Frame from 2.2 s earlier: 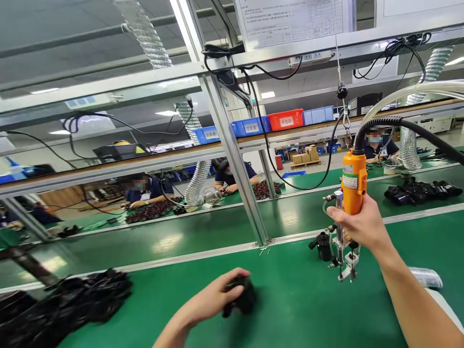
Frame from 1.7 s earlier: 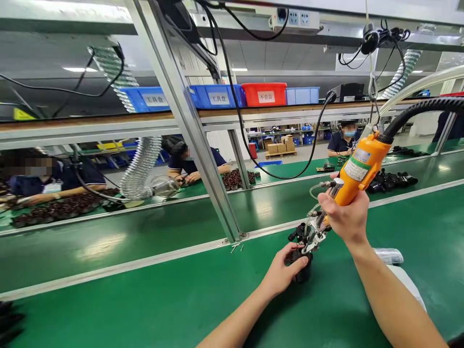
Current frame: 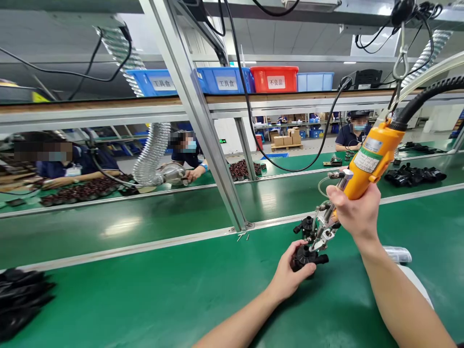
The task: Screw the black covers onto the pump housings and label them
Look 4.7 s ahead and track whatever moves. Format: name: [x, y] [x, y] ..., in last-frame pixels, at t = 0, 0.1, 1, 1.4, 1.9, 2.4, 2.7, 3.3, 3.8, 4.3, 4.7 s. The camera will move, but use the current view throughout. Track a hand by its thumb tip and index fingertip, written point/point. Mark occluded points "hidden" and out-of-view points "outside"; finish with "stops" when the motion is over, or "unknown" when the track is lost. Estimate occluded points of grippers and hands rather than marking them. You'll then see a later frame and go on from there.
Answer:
orange electric screwdriver: [362, 172] [361, 172] [346, 179] [366, 170] [334, 176] [336, 182] [379, 170] [345, 176] [335, 179] [355, 169] [351, 171]
black pump housing: [304, 259] [304, 259] [302, 261] [306, 267] [307, 265] [309, 266] [308, 261] [308, 261] [308, 262] [290, 240] [290, 240]
left hand: [316, 267]/[310, 245] [316, 267]/[310, 245] [311, 266]/[300, 250] [307, 260]/[304, 239] [312, 268]/[309, 241] [310, 264]/[298, 247] [309, 261]/[301, 245] [312, 261]/[309, 247] [313, 262]/[307, 249] [296, 246]/[279, 232] [355, 315]/[364, 297]
right hand: [327, 186]/[343, 179] [325, 186]/[340, 181] [314, 192]/[332, 179] [331, 186]/[346, 179] [302, 199]/[321, 191] [305, 197]/[324, 187] [336, 184]/[354, 174] [310, 196]/[329, 187] [305, 198]/[322, 190] [336, 178]/[345, 175] [400, 246]/[395, 235]

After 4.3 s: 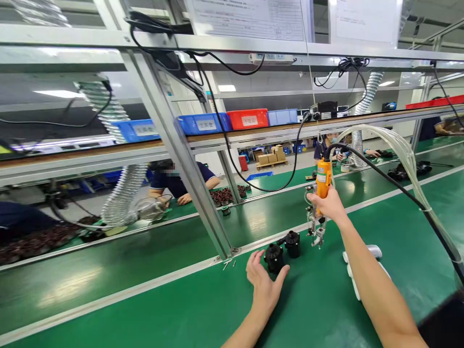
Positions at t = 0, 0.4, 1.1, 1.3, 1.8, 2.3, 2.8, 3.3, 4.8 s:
black pump housing: [292, 244] [292, 244] [292, 244] [292, 244] [292, 244] [292, 244] [292, 250] [291, 266] [292, 265]
roll of label stickers: [368, 268] [368, 268] [368, 268] [367, 268] [366, 267] [364, 276] stops
small silver label: hidden hidden hidden hidden [379, 276] [337, 257] [300, 240] [297, 266] [296, 270]
small silver label: hidden hidden hidden hidden hidden [364, 270] [308, 225] [300, 242] hidden
left hand: [283, 264]/[264, 253] [340, 320]/[345, 300] [372, 283]/[373, 276] [369, 276]/[373, 277] [367, 273]/[372, 270] [348, 271]/[353, 258] [293, 240]/[301, 237] [292, 245]/[295, 248] [293, 245]/[296, 248]
right hand: [307, 194]/[316, 191] [364, 245]/[361, 236] [386, 282]/[382, 279] [383, 283]/[384, 283] [390, 286]/[382, 275] [372, 287]/[383, 280] [306, 240]/[310, 227] [301, 257]/[304, 245] [293, 271]/[298, 240]

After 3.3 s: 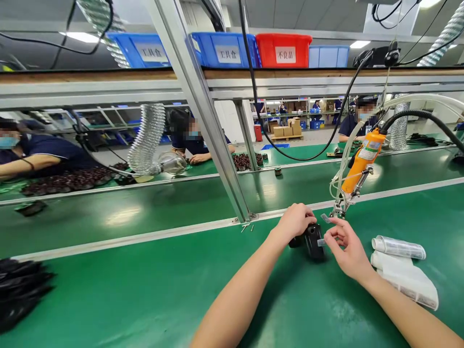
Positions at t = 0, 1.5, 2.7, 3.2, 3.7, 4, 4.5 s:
black pump housing: [313, 241] [314, 240] [318, 217] [318, 217] [318, 217] [316, 215] [306, 186]
black pump housing: [296, 241] [296, 241] [303, 253] [302, 253] [305, 243] [303, 223] [293, 190]
small silver label: [326, 218] hidden [308, 256] [305, 256] hidden hidden hidden
left hand: [315, 220]/[317, 223] [316, 220]/[318, 224] [304, 233]/[305, 231] [305, 235]/[306, 231] [305, 235]/[308, 232] [298, 214]/[302, 214] [286, 194]/[288, 188]
right hand: [327, 235]/[329, 222] [313, 246]/[320, 216] [309, 251]/[311, 259] [307, 255]/[310, 260] [303, 251]/[313, 224] [298, 235]/[307, 217] [295, 193]/[302, 189]

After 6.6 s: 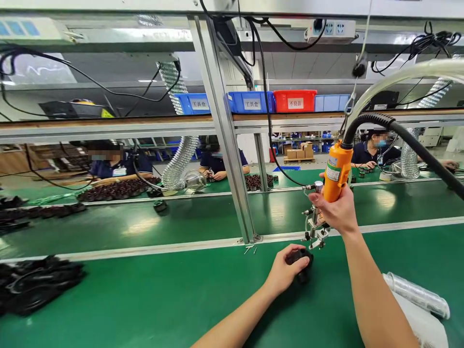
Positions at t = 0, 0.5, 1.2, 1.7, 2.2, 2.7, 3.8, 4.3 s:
orange electric screwdriver: [335, 181] [335, 180] [330, 181] [323, 188] [363, 184] [346, 186] [337, 191] [357, 184]
black pump housing: [299, 264] [302, 266] [304, 268] [306, 269] [305, 268] [306, 268] [305, 275] [309, 279]
left hand: [310, 261]/[306, 252] [310, 260]/[306, 252] [310, 261]/[308, 253] [312, 262]/[307, 256] [312, 271]/[305, 255] [313, 273]/[308, 257] [310, 277]/[300, 263] [311, 279]/[311, 251]
right hand: [310, 196]/[322, 178] [310, 194]/[321, 181] [304, 194]/[317, 186] [297, 202]/[314, 197] [331, 193]/[345, 184] [316, 199]/[329, 186] [308, 203]/[328, 194] [326, 195]/[340, 188]

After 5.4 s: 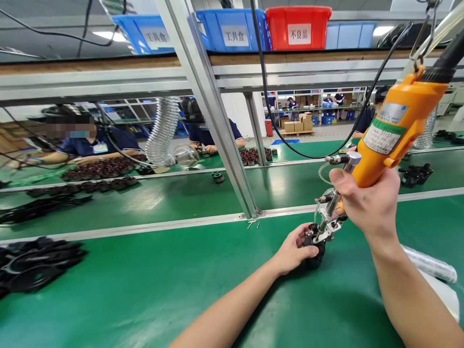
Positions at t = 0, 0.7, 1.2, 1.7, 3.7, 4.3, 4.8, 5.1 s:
orange electric screwdriver: [378, 145] [356, 157] [401, 144] [366, 150] hidden hidden outside [417, 149]
black pump housing: [312, 248] [311, 251] [311, 245] [312, 244] [305, 229] [305, 229] [305, 229] hidden
black pump housing: hidden hidden hidden [27, 328] [27, 328] outside [318, 236] [320, 242]
left hand: [321, 252]/[319, 227] [319, 249]/[309, 230] [318, 250]/[314, 230] [321, 251]/[318, 234] unknown
right hand: [326, 170]/[347, 162] [317, 177]/[339, 167] [351, 161]/[366, 161] [321, 174]/[345, 169] unknown

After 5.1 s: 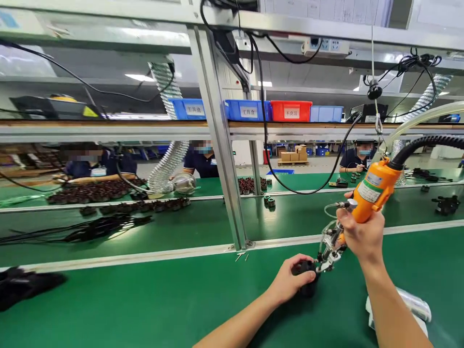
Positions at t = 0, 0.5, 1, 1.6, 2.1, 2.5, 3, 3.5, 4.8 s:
orange electric screwdriver: [368, 197] [363, 198] [339, 200] [372, 197] [359, 198] [341, 205] [383, 196] [367, 197] [374, 195]
left hand: [316, 278]/[314, 266] [318, 278]/[315, 268] [319, 276]/[317, 267] [318, 288]/[313, 265] [324, 288]/[318, 269] [324, 288]/[317, 271] [315, 282]/[305, 261] [315, 288]/[318, 258] [318, 284]/[314, 263]
right hand: [336, 210]/[348, 200] [330, 210]/[343, 202] [311, 214]/[326, 210] [338, 206]/[353, 199] [325, 210]/[339, 207] [311, 219]/[328, 215] [346, 205]/[361, 201] [333, 210]/[345, 203] [342, 205]/[352, 201]

